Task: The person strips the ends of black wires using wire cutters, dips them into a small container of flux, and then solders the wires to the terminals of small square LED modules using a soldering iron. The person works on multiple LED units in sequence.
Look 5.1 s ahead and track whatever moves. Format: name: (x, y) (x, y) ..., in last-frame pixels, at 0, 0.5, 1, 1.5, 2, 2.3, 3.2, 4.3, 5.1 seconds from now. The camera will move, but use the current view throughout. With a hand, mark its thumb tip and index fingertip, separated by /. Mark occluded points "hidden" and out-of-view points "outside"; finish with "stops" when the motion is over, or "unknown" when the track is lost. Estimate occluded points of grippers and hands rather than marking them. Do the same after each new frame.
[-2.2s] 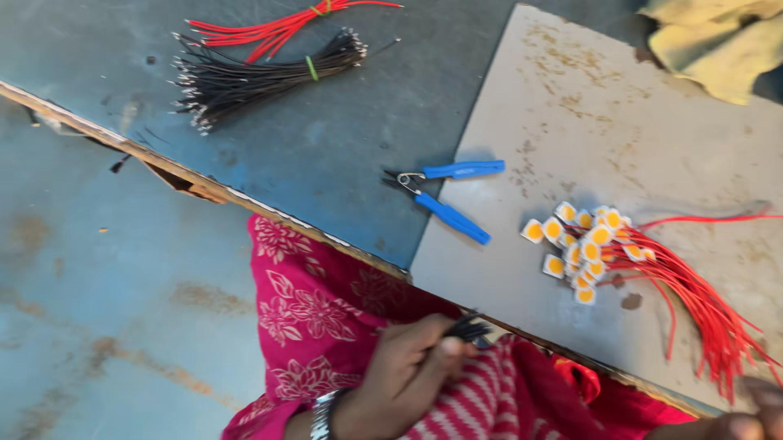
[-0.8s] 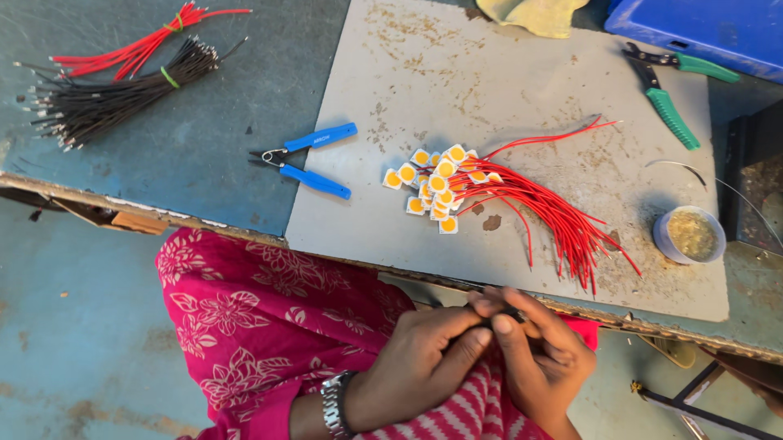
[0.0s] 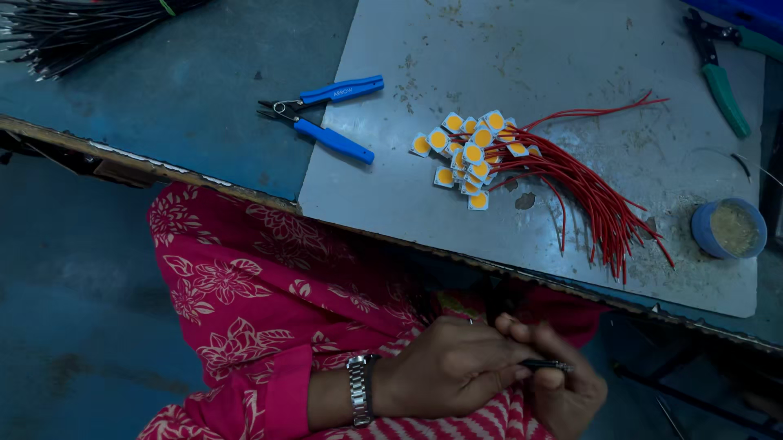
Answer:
small bunch of black wires: (542, 364) (540, 362) (533, 364) (530, 349) (511, 333) (478, 302) (520, 357) (527, 358) (527, 348)
left hand: (520, 374)/(529, 359) (518, 378)/(518, 364) (519, 378)/(516, 368) (519, 358)/(515, 350) (493, 342)/(499, 339) (466, 312)/(473, 325) (497, 359)/(498, 343) (505, 367)/(505, 353) (500, 355)/(495, 346)
right hand: (549, 372)/(548, 333) (546, 364)/(536, 339) (542, 371)/(534, 348) (540, 357)/(532, 333) (512, 334)/(502, 313) (479, 305)/(470, 288) (506, 352)/(496, 339) (524, 356)/(512, 341) (527, 347)/(510, 332)

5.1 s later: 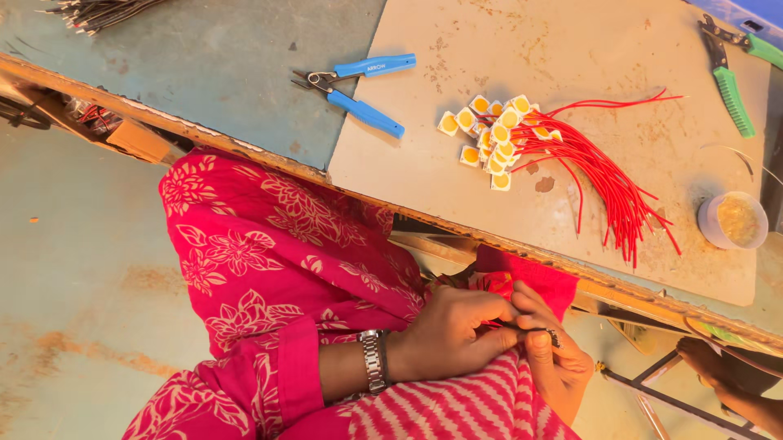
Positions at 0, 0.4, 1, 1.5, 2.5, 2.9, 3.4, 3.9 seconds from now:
small bunch of black wires: (538, 331) (538, 332) (537, 330) (544, 328) (508, 276) (510, 268) (544, 311) (371, 165)
left hand: (515, 335)/(509, 327) (518, 340)/(511, 333) (518, 338)/(521, 324) (521, 343)/(508, 338) (496, 294)/(479, 302) (498, 283)/(483, 295) (540, 326)/(522, 327) (378, 196)/(401, 215)
right hand: (536, 332)/(519, 319) (535, 333)/(519, 318) (538, 331)/(523, 315) (545, 328)/(530, 314) (509, 279)/(490, 267) (501, 272)/(518, 241) (560, 308)/(568, 292) (741, 274)/outside

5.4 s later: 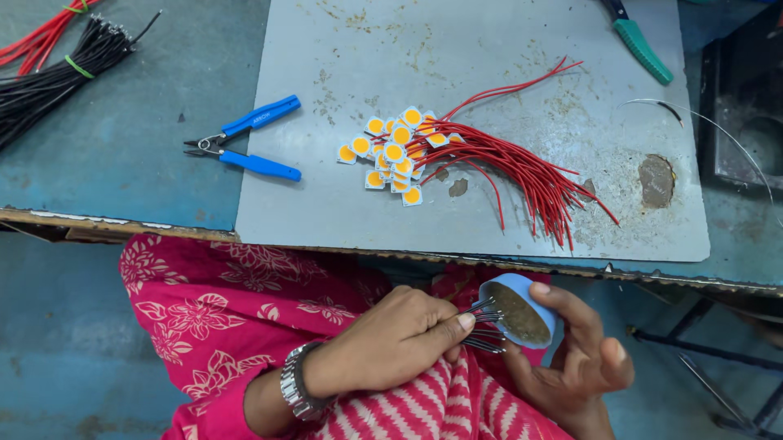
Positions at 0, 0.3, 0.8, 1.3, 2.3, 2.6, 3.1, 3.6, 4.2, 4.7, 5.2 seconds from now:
small bunch of black wires: (477, 328) (481, 333) (481, 330) (479, 325) (487, 333) (489, 337) (480, 332) (485, 337) (472, 330) (429, 312) (424, 309)
small blue flux container: (517, 312) (508, 312) (504, 313) (510, 305) (511, 313) (510, 314) (520, 308) (507, 318) (522, 310) (504, 305) (486, 307)
left hand: (472, 321)/(448, 352) (473, 320)/(440, 353) (470, 316)/(441, 339) (469, 314)/(439, 337) (473, 326)/(443, 344) (478, 329)/(449, 347) (468, 326)/(440, 344) (472, 329)/(445, 348) (461, 325)/(436, 343) (439, 313)/(421, 323) (429, 311)/(419, 314)
right hand: (499, 335)/(606, 341) (498, 335)/(609, 337) (499, 335)/(606, 336) (503, 330)/(615, 326) (510, 343)/(629, 333) (510, 344)/(627, 332) (514, 334)/(642, 328) (507, 345)/(629, 340) (516, 335)/(646, 330) (499, 335)/(622, 305) (480, 335)/(591, 309)

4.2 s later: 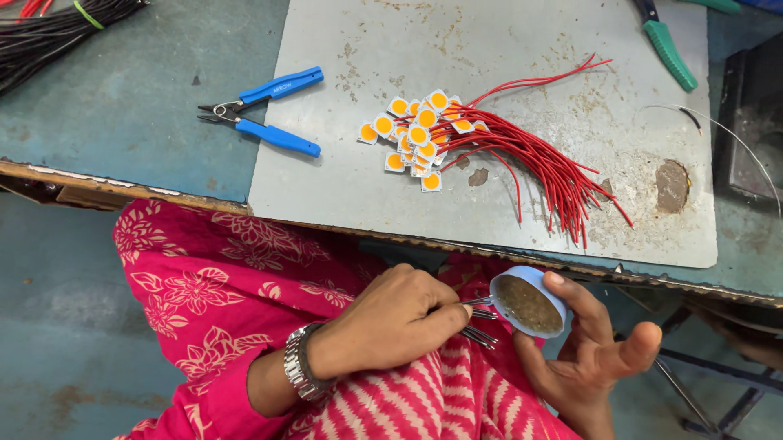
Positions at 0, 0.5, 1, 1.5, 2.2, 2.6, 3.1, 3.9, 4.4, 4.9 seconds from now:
small bunch of black wires: (475, 319) (433, 298) (428, 294) stops
small blue flux container: (527, 302) (508, 297) (491, 297) (488, 301) (489, 299) (487, 300) (490, 297) (487, 300) (494, 293) (497, 293)
left hand: (464, 313)/(436, 330) (444, 299)/(423, 308) (433, 297)/(423, 299) (445, 305)/(425, 300) (442, 298)/(416, 299) (442, 297)/(417, 300) (447, 301)/(426, 303) (448, 295)/(424, 296) (443, 293)/(423, 291) (450, 292)/(430, 287)
right hand: (513, 329)/(649, 330) (497, 327)/(627, 304) (479, 326)/(596, 306) (478, 330)/(595, 315) (479, 326)/(593, 312) (478, 324)/(591, 315) (481, 324)/(591, 310) (477, 324)/(592, 315) (483, 316)/(597, 304) (484, 319)/(604, 307)

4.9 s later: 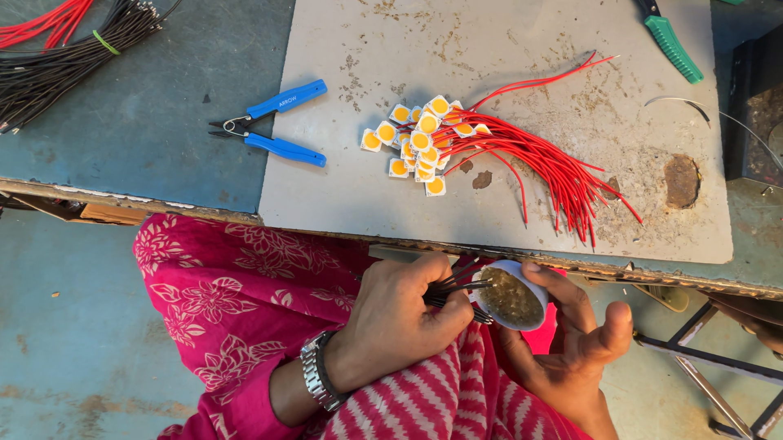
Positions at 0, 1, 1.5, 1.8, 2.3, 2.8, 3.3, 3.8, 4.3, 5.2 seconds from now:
small bunch of black wires: (443, 293) (444, 293) (447, 293) (440, 291) (436, 276) (446, 277) (449, 282) (442, 290) (444, 297) (443, 298)
small blue flux container: (510, 295) (510, 295) (509, 295) (522, 292) (521, 304) (528, 291) (523, 292) (507, 299) (505, 301) (515, 294)
left hand: (463, 295)/(443, 290) (462, 291)/(446, 289) (466, 296)/(449, 293) (459, 294)/(443, 296) (452, 279)/(438, 292) (465, 279)/(456, 281) (459, 287)/(445, 298) (452, 299)/(433, 303) stops
right hand: (499, 321)/(621, 306) (498, 319)/(629, 305) (498, 322)/(630, 307) (510, 320)/(645, 306) (508, 333)/(645, 324) (514, 321)/(654, 308) (507, 319)/(644, 307) (494, 323)/(627, 312) (491, 326)/(621, 314) (503, 321)/(629, 307)

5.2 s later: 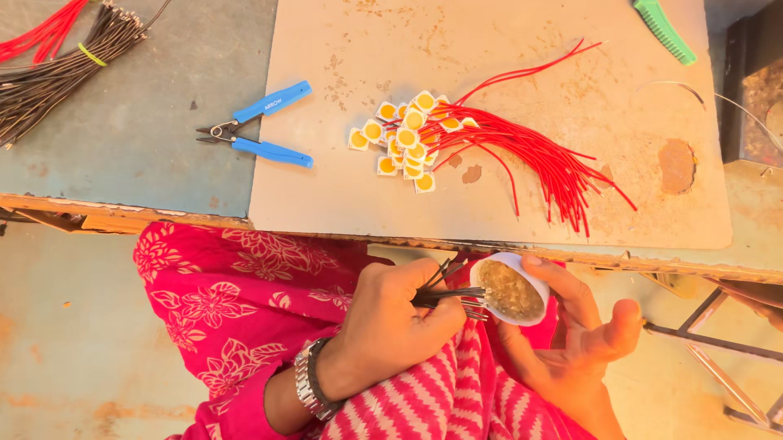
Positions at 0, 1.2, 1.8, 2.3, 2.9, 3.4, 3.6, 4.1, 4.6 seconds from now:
small bunch of black wires: (437, 295) (440, 292) (440, 291) (440, 285) (446, 290) (442, 284) (447, 284) (472, 307) (459, 293)
left hand: (450, 297)/(433, 301) (461, 298)/(450, 290) (460, 297)/(447, 285) (463, 293)/(457, 283) (467, 300)/(448, 293) (464, 292)/(450, 280) (469, 292)/(457, 271) (474, 307)/(464, 287) (469, 291)/(458, 276)
right hand: (501, 316)/(625, 298) (489, 323)/(617, 317) (504, 318)/(634, 311) (508, 315)/(641, 304) (491, 319)/(619, 308) (501, 317)/(632, 306) (500, 318)/(631, 308) (500, 317)/(634, 309) (496, 313)/(627, 299)

